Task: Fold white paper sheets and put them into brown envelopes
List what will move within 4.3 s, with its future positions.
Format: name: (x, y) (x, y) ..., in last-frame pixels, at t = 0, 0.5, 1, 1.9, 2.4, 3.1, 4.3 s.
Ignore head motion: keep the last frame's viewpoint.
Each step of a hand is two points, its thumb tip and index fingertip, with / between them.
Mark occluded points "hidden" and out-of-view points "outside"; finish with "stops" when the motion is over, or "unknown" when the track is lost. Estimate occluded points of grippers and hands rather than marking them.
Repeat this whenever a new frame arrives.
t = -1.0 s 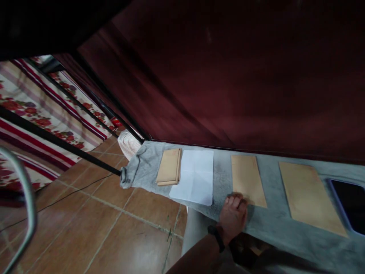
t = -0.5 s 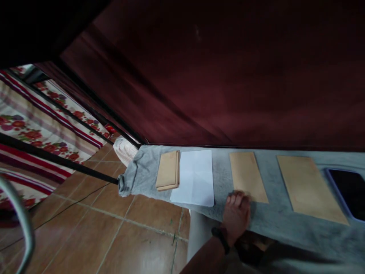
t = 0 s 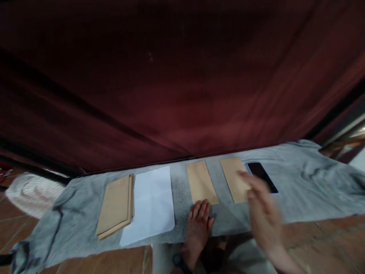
brown envelope: (201, 182) (201, 182) (201, 182) (199, 182) (200, 175) (192, 182) (195, 183)
left hand: (209, 218)/(210, 205) (201, 221)/(201, 207) (197, 207)/(194, 198) (197, 203)/(197, 203) (200, 201)/(200, 202) (206, 196)/(203, 191) (202, 204)/(192, 194)

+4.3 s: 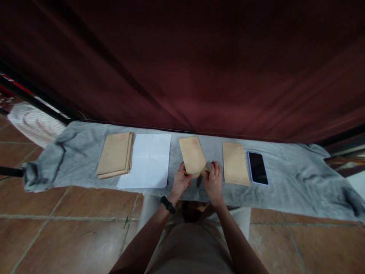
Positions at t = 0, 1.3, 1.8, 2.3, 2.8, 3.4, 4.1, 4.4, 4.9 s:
brown envelope: (193, 156) (202, 154) (200, 157) (234, 160) (237, 163) stops
left hand: (195, 174)/(188, 165) (200, 175)/(200, 168) (194, 177)/(193, 166) (223, 176)/(222, 167) (228, 176)/(226, 168) (226, 176)/(224, 166) (226, 183)/(230, 175) (206, 186)/(210, 177) (164, 187)/(161, 177)
right hand: (207, 173)/(211, 164) (209, 175)/(209, 176) (212, 177)/(215, 176) (246, 181)/(248, 182) (250, 185)/(253, 185) (245, 186)/(246, 180) (247, 188)/(250, 181) (248, 195)/(251, 188) (202, 187)/(197, 181)

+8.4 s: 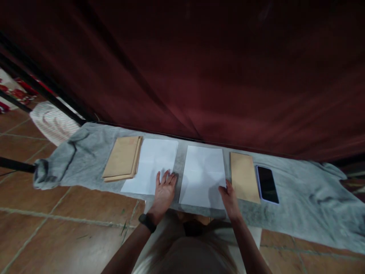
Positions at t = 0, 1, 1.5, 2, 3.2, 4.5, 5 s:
left hand: (172, 185)/(178, 178) (195, 176)/(192, 164) (198, 175)/(198, 163) (200, 196)/(202, 183) (202, 179)/(199, 167) (187, 209)/(194, 208) (183, 190)/(184, 190)
right hand: (219, 186)/(219, 180) (210, 177)/(212, 167) (207, 169)/(208, 160) (208, 169)/(210, 160) (206, 205)/(204, 192) (219, 212)/(211, 207) (223, 200)/(219, 197)

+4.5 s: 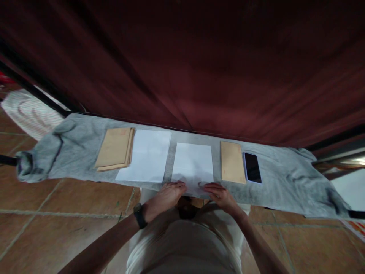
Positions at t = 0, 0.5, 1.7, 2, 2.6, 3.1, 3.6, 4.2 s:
white paper sheet: (193, 168) (194, 162) (193, 158) (193, 157) stops
left hand: (180, 192)/(187, 191) (176, 175)/(177, 175) (178, 158)/(176, 158) (178, 154)/(176, 154) (179, 150)/(177, 151) (180, 150)/(177, 149) (180, 150)/(177, 150) (194, 160)/(194, 151)
right hand: (210, 193)/(202, 190) (213, 182)/(209, 180) (210, 164)/(211, 165) (209, 160)/(212, 161) (210, 156)/(211, 157) (207, 157)/(210, 151) (198, 161)/(200, 153) (199, 161)/(199, 153)

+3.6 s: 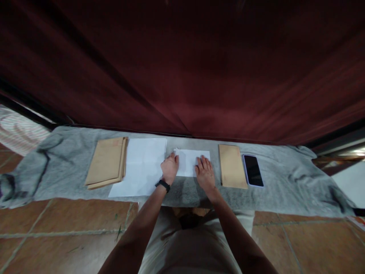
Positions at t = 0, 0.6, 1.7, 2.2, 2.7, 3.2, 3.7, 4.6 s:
white paper sheet: (192, 163) (190, 162) (192, 162) (191, 164) (192, 164) (196, 164) (190, 170) (190, 169)
left hand: (177, 157)/(174, 157) (193, 168)/(191, 158) (191, 160)/(190, 152) (182, 174)/(178, 164) (181, 176)/(179, 166) (174, 175)/(172, 167) (179, 181)/(179, 172) (188, 196)/(189, 182)
right hand: (197, 168)/(198, 159) (197, 168)/(198, 159) (197, 163)/(196, 154) (197, 160)/(197, 153) (202, 154)/(200, 152) (210, 170)/(209, 172) (204, 181)/(202, 174) (179, 160)/(176, 152)

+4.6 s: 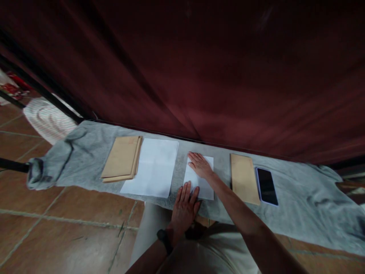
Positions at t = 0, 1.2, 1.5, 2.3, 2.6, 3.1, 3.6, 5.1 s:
white paper sheet: (200, 177) (200, 177) (200, 177) (201, 175) (208, 175) (205, 178) (201, 181) (202, 178)
left hand: (197, 203)/(199, 189) (208, 176)/(204, 164) (193, 179)/(189, 168) (192, 183)/(189, 175) (188, 174)/(187, 169) (192, 182)/(191, 177) (199, 191)/(196, 192) (191, 176)/(190, 172)
right hand: (190, 164)/(187, 156) (207, 186)/(205, 176) (206, 186)/(206, 175) (202, 195)/(204, 179) (216, 189)/(211, 178) (222, 177)/(219, 175) (207, 173)/(203, 163) (203, 190)/(201, 180)

